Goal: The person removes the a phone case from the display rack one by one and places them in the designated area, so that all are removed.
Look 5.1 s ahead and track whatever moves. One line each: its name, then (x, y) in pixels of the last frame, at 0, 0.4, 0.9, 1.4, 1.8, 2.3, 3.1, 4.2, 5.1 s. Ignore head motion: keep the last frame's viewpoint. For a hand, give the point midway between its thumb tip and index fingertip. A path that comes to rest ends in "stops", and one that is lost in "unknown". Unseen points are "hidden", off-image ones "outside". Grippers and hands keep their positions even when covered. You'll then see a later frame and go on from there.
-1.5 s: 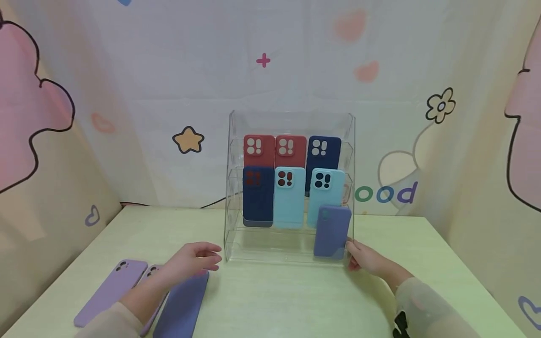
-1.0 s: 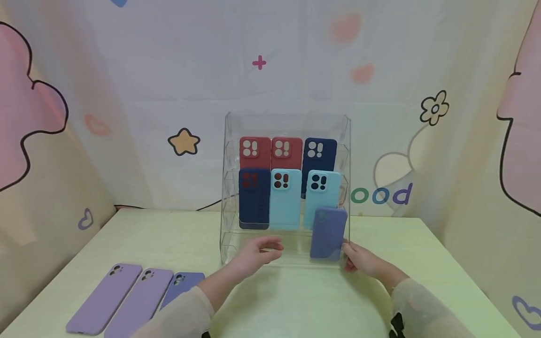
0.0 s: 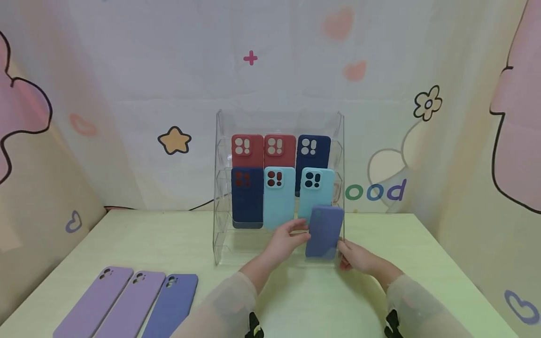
blue-purple phone case: (325, 232) (322, 235) (310, 230) (293, 251) (275, 265) (240, 285) (214, 298) (208, 308) (210, 313)
left hand: (309, 223) (313, 226) (301, 221) (285, 237) (268, 249) (236, 264) (213, 272) (200, 280) (215, 229)

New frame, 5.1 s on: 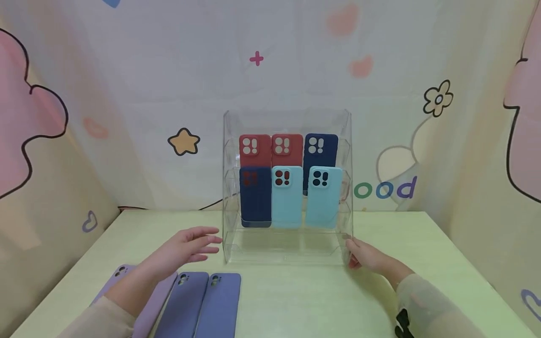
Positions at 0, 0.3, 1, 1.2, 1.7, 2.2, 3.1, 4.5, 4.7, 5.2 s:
navy phone case: (256, 197) (256, 197) (257, 197) (258, 198) (253, 185) (254, 221) (266, 297) (253, 304) stops
left hand: (224, 228) (239, 202) (249, 188) (252, 190) (248, 183) (248, 213) (259, 277) (242, 279) (239, 278) (231, 265)

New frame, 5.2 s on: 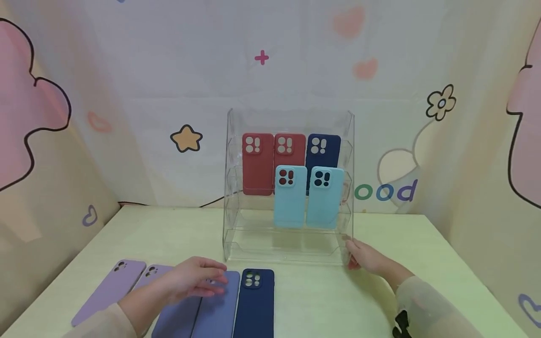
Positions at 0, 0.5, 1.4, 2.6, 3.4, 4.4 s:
light blue phone case: (325, 197) (325, 197) (324, 201) (329, 186) (336, 202) (330, 244)
left hand: (231, 263) (224, 226) (237, 227) stops
right hand: (342, 240) (350, 216) (335, 196) (342, 185) (349, 198) (341, 234)

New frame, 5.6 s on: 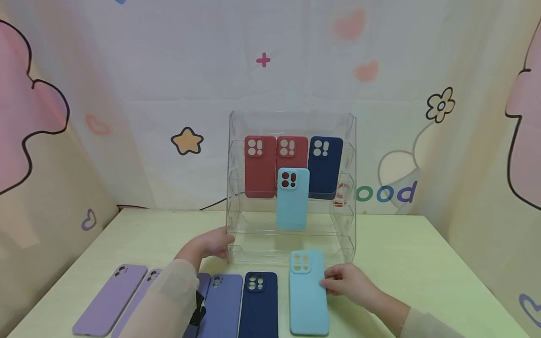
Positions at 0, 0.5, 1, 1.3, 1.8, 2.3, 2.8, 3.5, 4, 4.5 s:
light blue phone case: (309, 292) (302, 302) (299, 305) stops
right hand: (319, 276) (313, 287) (309, 285) (310, 284) (307, 247) (308, 214) (311, 183) (305, 190) (308, 188) (313, 196)

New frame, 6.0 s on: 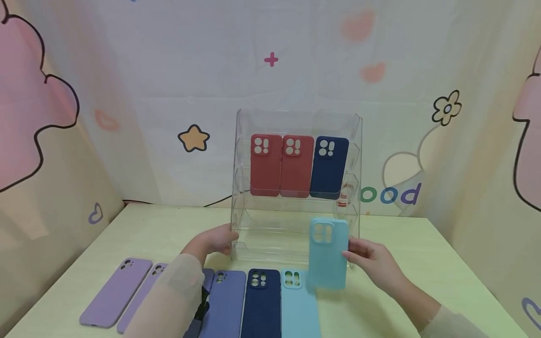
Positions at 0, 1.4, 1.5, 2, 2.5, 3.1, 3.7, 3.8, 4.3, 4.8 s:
light blue phone case: (328, 253) (337, 303) stops
navy phone case: (329, 167) (329, 167) (329, 167) (329, 167) (329, 167) (329, 167) (329, 167) (328, 168) (331, 157) (340, 162)
right hand: (340, 240) (344, 283) (344, 283) (342, 280) (342, 218) (346, 169) (339, 165) (339, 166) (342, 160) (350, 164)

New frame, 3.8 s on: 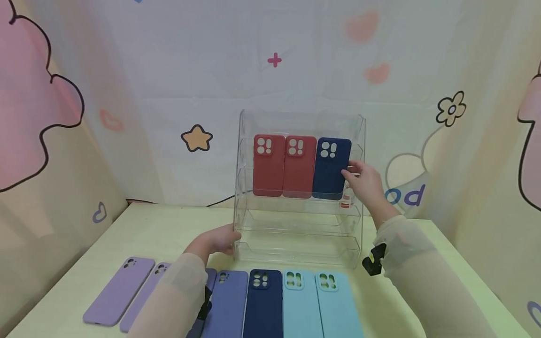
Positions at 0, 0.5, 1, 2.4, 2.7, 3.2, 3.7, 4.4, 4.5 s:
navy phone case: (331, 168) (334, 158) (343, 162) (371, 248) (376, 264) (383, 288) (380, 308) (371, 309) (371, 310)
right hand: (342, 166) (345, 160) (354, 164) (383, 239) (386, 253) (390, 270) (385, 290) (378, 295) (378, 295)

